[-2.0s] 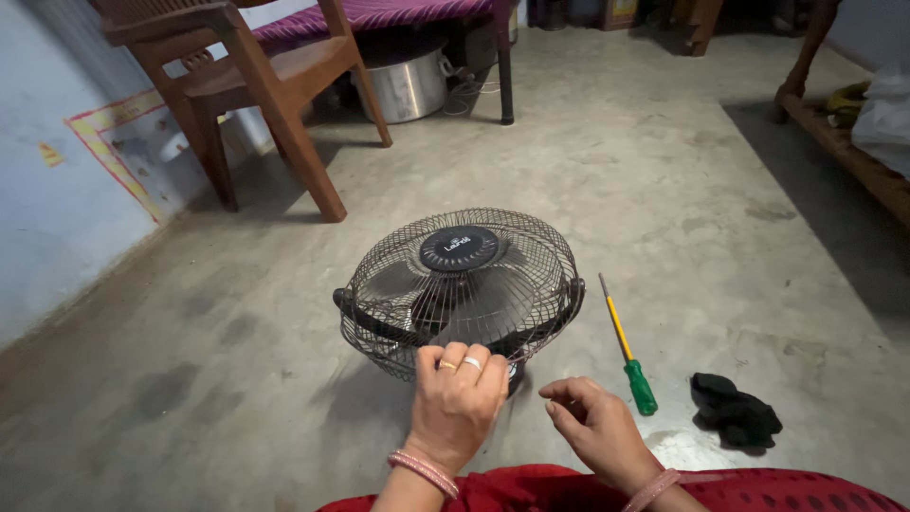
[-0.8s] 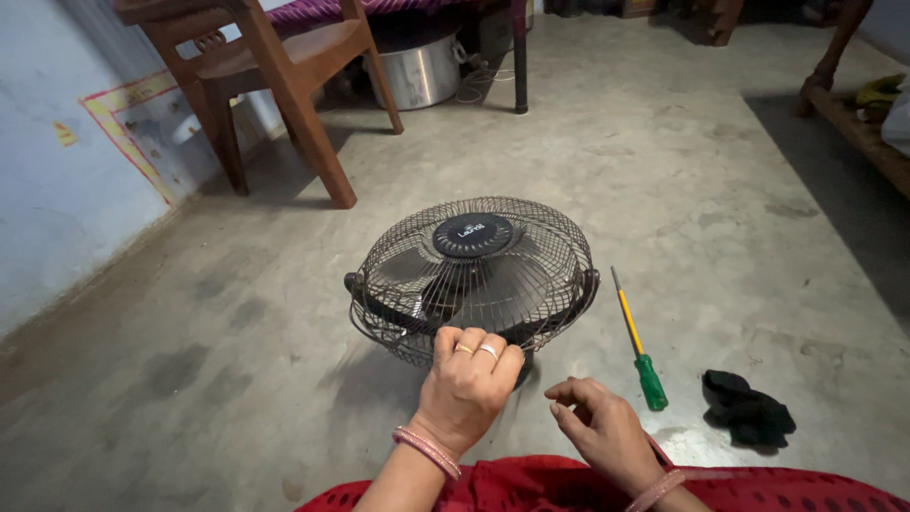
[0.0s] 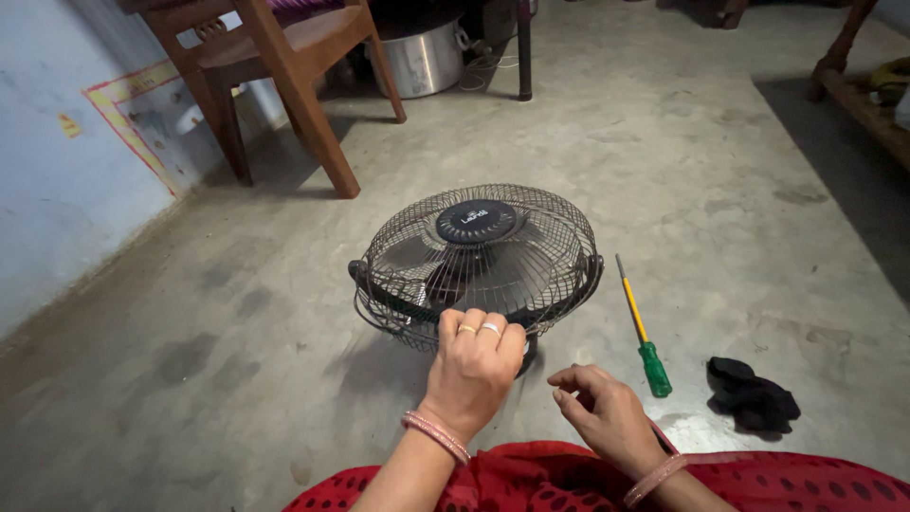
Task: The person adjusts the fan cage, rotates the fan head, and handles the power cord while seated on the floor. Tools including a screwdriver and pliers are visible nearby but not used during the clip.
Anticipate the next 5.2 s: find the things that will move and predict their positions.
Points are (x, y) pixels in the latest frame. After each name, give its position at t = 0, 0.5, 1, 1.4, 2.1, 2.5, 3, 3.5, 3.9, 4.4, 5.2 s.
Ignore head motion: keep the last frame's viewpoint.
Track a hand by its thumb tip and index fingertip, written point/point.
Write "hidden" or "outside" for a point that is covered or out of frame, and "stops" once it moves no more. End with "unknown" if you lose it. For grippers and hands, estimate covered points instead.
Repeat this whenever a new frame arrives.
black table fan with wire cage: (476, 269) (477, 267) (468, 266) (476, 275) (474, 267) (471, 275) (458, 275) (456, 280) (454, 289) (446, 289) (433, 281)
left hand: (513, 342)/(508, 349) (511, 343)/(508, 348) (501, 342)/(487, 330) (391, 320)/(361, 325) (419, 306)/(394, 300) (383, 301)/(370, 302) (341, 257)/(350, 252) (304, 288)/(289, 299) (355, 305)/(345, 323) (334, 261)/(347, 269) (344, 212)/(352, 230)
right hand: (558, 395)/(555, 382) (559, 394)/(556, 381) (582, 330)/(575, 321) (604, 206)/(606, 197) (536, 188)/(538, 204) (547, 210)/(551, 226) (553, 273)/(558, 293) (583, 228)/(597, 242) (503, 209)/(510, 228) (522, 240)/(534, 260) (516, 307)/(554, 321)

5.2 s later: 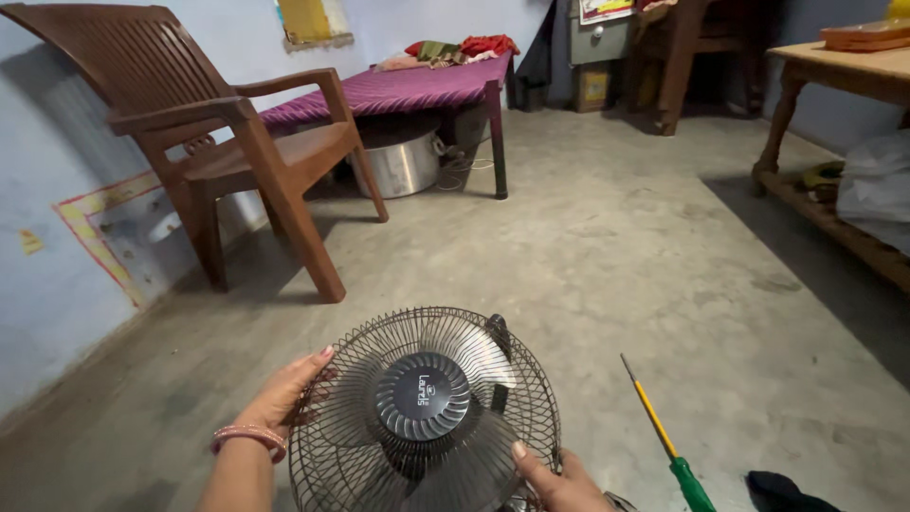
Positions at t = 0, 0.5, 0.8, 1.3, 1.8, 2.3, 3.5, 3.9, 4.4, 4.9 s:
black table fan with wire cage: (424, 415) (422, 410) (421, 415) (419, 419) (411, 411) (409, 409) (407, 407) stops
left hand: (328, 349)/(335, 365) (315, 374)/(324, 394) (324, 384)/(323, 392) (341, 396)/(303, 380) (355, 411)/(303, 358) (351, 418)/(309, 344) (351, 423)/(306, 343) (351, 419)/(307, 341) stops
right hand: (518, 446)/(559, 455) (522, 429)/(552, 417) (522, 438)/(538, 427) (525, 464)/(525, 445) (503, 484)/(517, 448) (477, 493)/(486, 458) (470, 492)/(476, 453) (468, 486)/(480, 446) (472, 475)/(500, 436) (479, 450)/(501, 421)

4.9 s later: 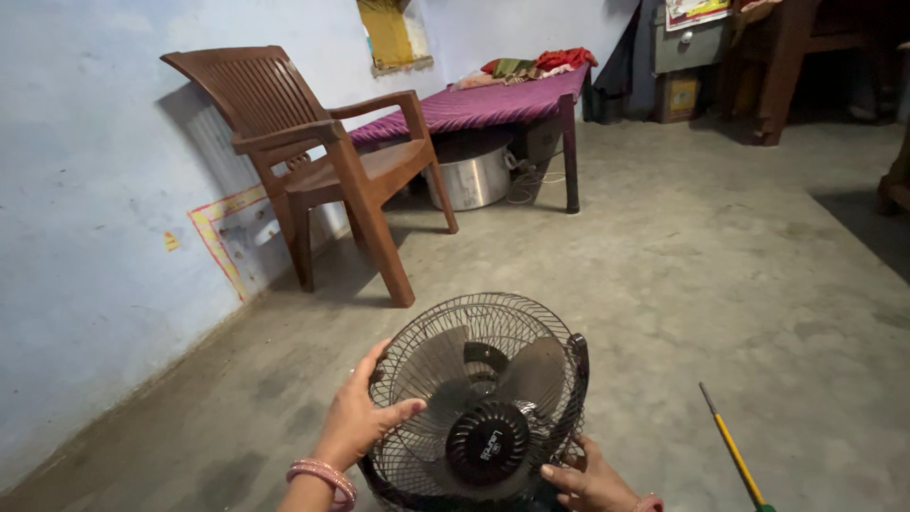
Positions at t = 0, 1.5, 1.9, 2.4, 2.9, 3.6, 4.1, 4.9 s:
left hand: (428, 408)/(389, 341) (435, 398)/(377, 344) (437, 393)/(382, 343) (437, 394)/(381, 343) (433, 387)/(382, 340) (436, 389)/(380, 340) (430, 383)/(371, 353) (428, 379)/(372, 351)
right hand: (547, 464)/(571, 438) (556, 433)/(579, 413) (542, 442)/(567, 415) (547, 437)/(582, 401) (539, 430)/(576, 399) (539, 433)/(579, 395) (544, 422)/(590, 391) (539, 418)/(578, 390)

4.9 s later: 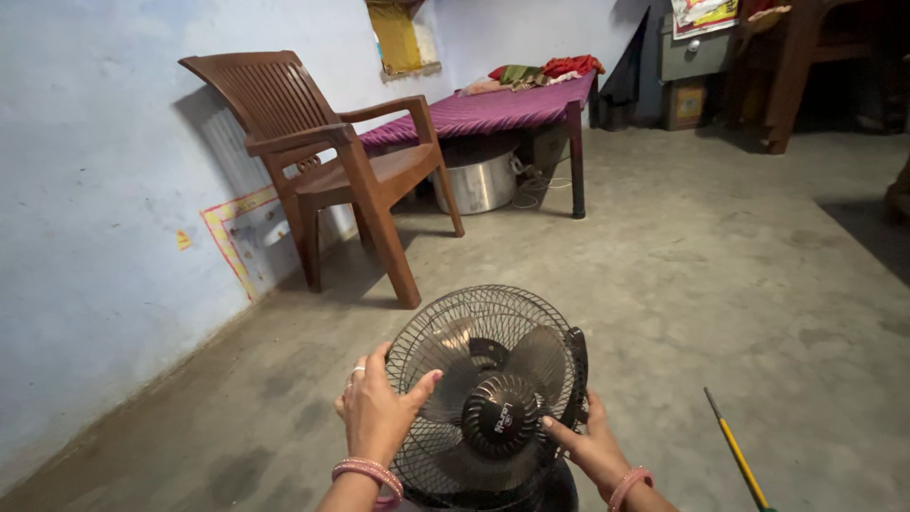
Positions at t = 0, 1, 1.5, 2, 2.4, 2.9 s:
left hand: (439, 375)/(384, 347) (427, 371)/(383, 341) (427, 372)/(392, 331) (425, 368)/(393, 329) (425, 368)/(394, 326) (415, 362)/(387, 331)
right hand: (546, 417)/(584, 391) (550, 308)/(550, 303) (556, 380)/(568, 315) (562, 340)/(565, 315) (538, 379)/(533, 287) (529, 366)/(536, 308)

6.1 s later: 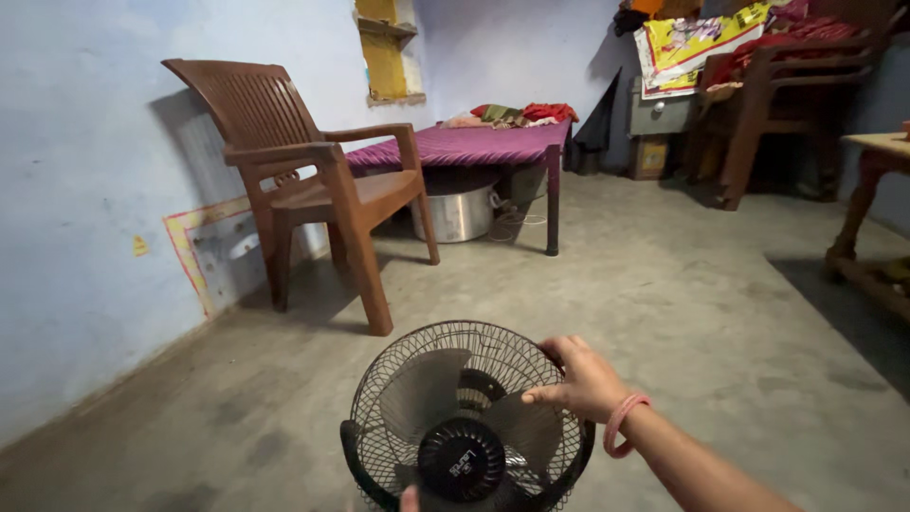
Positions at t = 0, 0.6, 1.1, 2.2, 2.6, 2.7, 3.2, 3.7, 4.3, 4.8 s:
black table fan with wire cage: (468, 424) (471, 418) (474, 419) (478, 424) (483, 416) (487, 418) (492, 429) (489, 429) stops
left hand: (418, 467)/(356, 437) (509, 411)/(508, 324) (518, 387)/(504, 331) (527, 380)/(511, 327) (521, 382)/(505, 330) (521, 382)/(501, 331) (522, 382)/(503, 330) (518, 385)/(500, 334) (508, 387)/(489, 335) (505, 387)/(488, 337)
right hand: (524, 401)/(541, 343) (521, 400)/(536, 344) (520, 402)/(539, 347) (661, 418)/(660, 393) outside outside outside outside outside outside

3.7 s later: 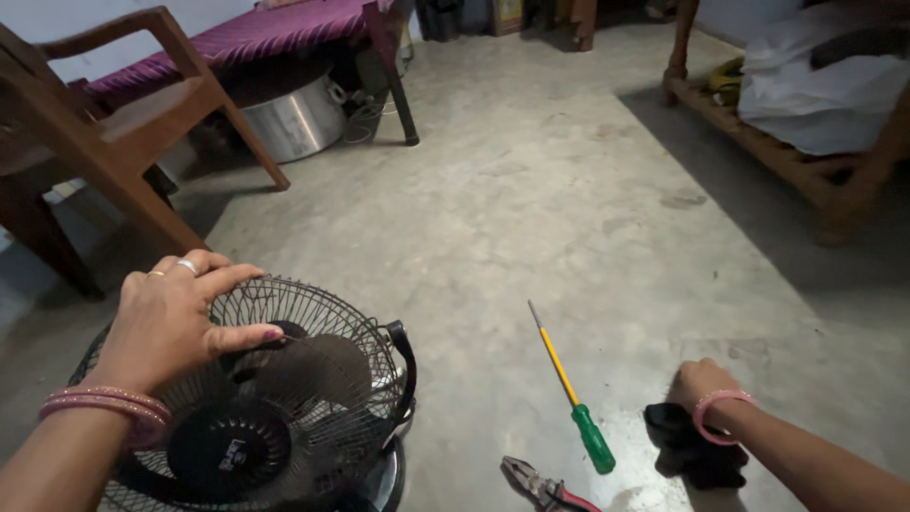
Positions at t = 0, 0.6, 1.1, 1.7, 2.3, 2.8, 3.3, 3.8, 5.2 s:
black table fan with wire cage: (249, 400) (253, 391) (253, 393) (254, 391) (254, 385) (242, 395) (224, 386) (217, 380) (236, 389)
crumpled black cloth: (694, 448) (694, 448) (694, 448) (707, 455) (710, 476) hidden hidden hidden hidden
right hand: (683, 395)/(685, 387) (677, 385)/(680, 382) (652, 382)/(651, 379) (679, 434)/(684, 419) (644, 417)/(640, 410) (622, 399)/(629, 395) (420, 303)/(420, 301) (304, 267)/(313, 272) (299, 274)/(306, 276)

